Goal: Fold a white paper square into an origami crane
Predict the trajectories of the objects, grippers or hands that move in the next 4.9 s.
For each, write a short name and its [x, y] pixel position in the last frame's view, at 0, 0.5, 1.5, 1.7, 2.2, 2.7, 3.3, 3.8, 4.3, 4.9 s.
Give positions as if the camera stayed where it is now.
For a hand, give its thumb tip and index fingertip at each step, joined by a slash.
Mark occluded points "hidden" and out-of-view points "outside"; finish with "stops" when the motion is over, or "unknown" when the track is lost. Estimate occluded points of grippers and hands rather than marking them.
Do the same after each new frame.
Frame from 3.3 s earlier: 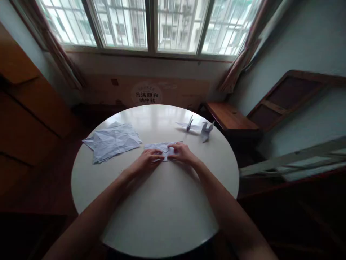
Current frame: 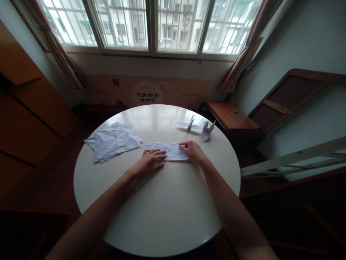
left hand: [164, 165]/[168, 157] [164, 164]/[168, 157] [164, 165]/[168, 157] [164, 165]/[168, 156] [163, 165]/[168, 157] [163, 165]/[168, 157] [163, 165]/[168, 156] [163, 160]/[166, 154] [159, 158]/[161, 150] [160, 158]/[154, 148]
right hand: [180, 146]/[179, 144] [184, 144]/[182, 143] [177, 146]/[176, 144] [170, 151]/[167, 148] [175, 148]/[174, 146] [183, 144]/[182, 143] [172, 152]/[168, 150] [180, 146]/[178, 146] [174, 148]/[172, 144] [177, 148]/[176, 147]

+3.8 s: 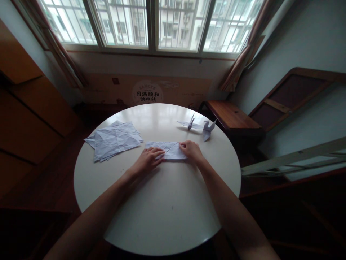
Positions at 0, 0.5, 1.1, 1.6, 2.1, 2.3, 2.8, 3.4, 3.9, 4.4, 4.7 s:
left hand: [164, 159]/[167, 154] [160, 158]/[161, 149] [160, 157]/[155, 147] [156, 153]/[151, 149] [155, 153]/[149, 149] [155, 152]/[148, 142] [155, 153]/[150, 147] [163, 159]/[168, 156] [164, 165]/[169, 162] stops

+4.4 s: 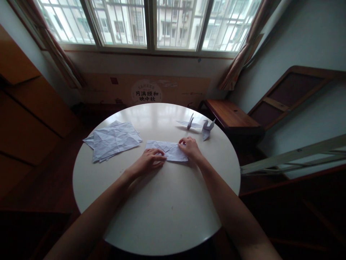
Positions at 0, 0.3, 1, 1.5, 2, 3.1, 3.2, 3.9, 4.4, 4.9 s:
folded white paper sheet: [167, 151] [167, 151] [164, 149] [162, 148] [160, 148] stops
left hand: [163, 163]/[168, 161] [163, 163]/[167, 161] [163, 160]/[166, 156] [159, 155]/[162, 154] [158, 157]/[161, 158] stops
right hand: [179, 144]/[179, 144] [179, 145]/[180, 144] [177, 143]/[175, 138] [177, 143]/[174, 141] [168, 156]/[165, 154] [171, 150]/[169, 151] [171, 149]/[169, 149] [170, 146]/[170, 148] stops

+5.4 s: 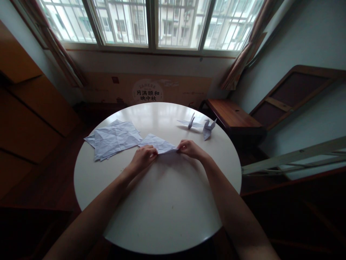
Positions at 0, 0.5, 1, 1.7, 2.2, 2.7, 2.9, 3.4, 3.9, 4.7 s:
folded white paper sheet: [159, 144] [159, 144] [160, 136] [164, 150] [161, 146] [161, 145] [160, 146] [160, 145] [161, 145] [170, 135]
left hand: [156, 154]/[157, 157] [156, 154]/[158, 156] [151, 140]/[148, 140] [163, 161]/[164, 156] [160, 158]/[165, 152] [159, 154]/[161, 154] [159, 154]/[162, 154] [158, 155]/[161, 155] [158, 155]/[162, 155] [154, 146]/[153, 132]
right hand: [177, 151]/[177, 151] [179, 149]/[178, 150] [174, 146]/[174, 137] [174, 149]/[173, 149] [175, 144]/[174, 145] [169, 162]/[166, 152] [170, 168]/[163, 153] [176, 154]/[169, 153] [174, 156]/[170, 155] [184, 132]/[181, 127]

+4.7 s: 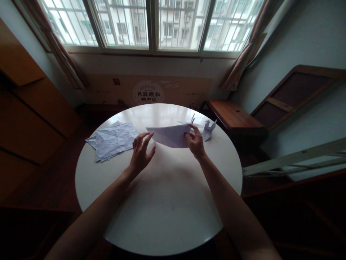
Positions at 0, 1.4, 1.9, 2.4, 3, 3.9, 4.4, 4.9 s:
folded white paper sheet: [171, 136] [160, 147] stops
left hand: [154, 147]/[153, 133] [160, 158]/[167, 154] [161, 159]/[166, 155] [162, 159]/[163, 158] [162, 160]/[164, 157] [162, 160]/[162, 160] [163, 161]/[164, 160] [167, 170]/[169, 159]
right hand: [184, 133]/[181, 128] [174, 160]/[165, 155] [175, 155]/[171, 156] [173, 161]/[170, 159] [173, 161]/[169, 158] [172, 160]/[174, 160] [172, 151]/[174, 152] [173, 146]/[179, 151]

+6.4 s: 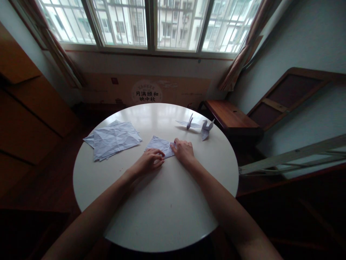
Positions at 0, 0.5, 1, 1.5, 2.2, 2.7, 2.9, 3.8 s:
left hand: [163, 161]/[164, 163] [163, 160]/[164, 162] [166, 164]/[168, 160] [169, 167]/[172, 153] [166, 163]/[168, 153] stops
right hand: [171, 145]/[175, 144] [171, 146]/[174, 144] [171, 146]/[174, 144] [170, 146]/[173, 145] [174, 141]/[173, 136] [166, 152]/[162, 150] [171, 148]/[167, 147] [169, 148]/[166, 148]

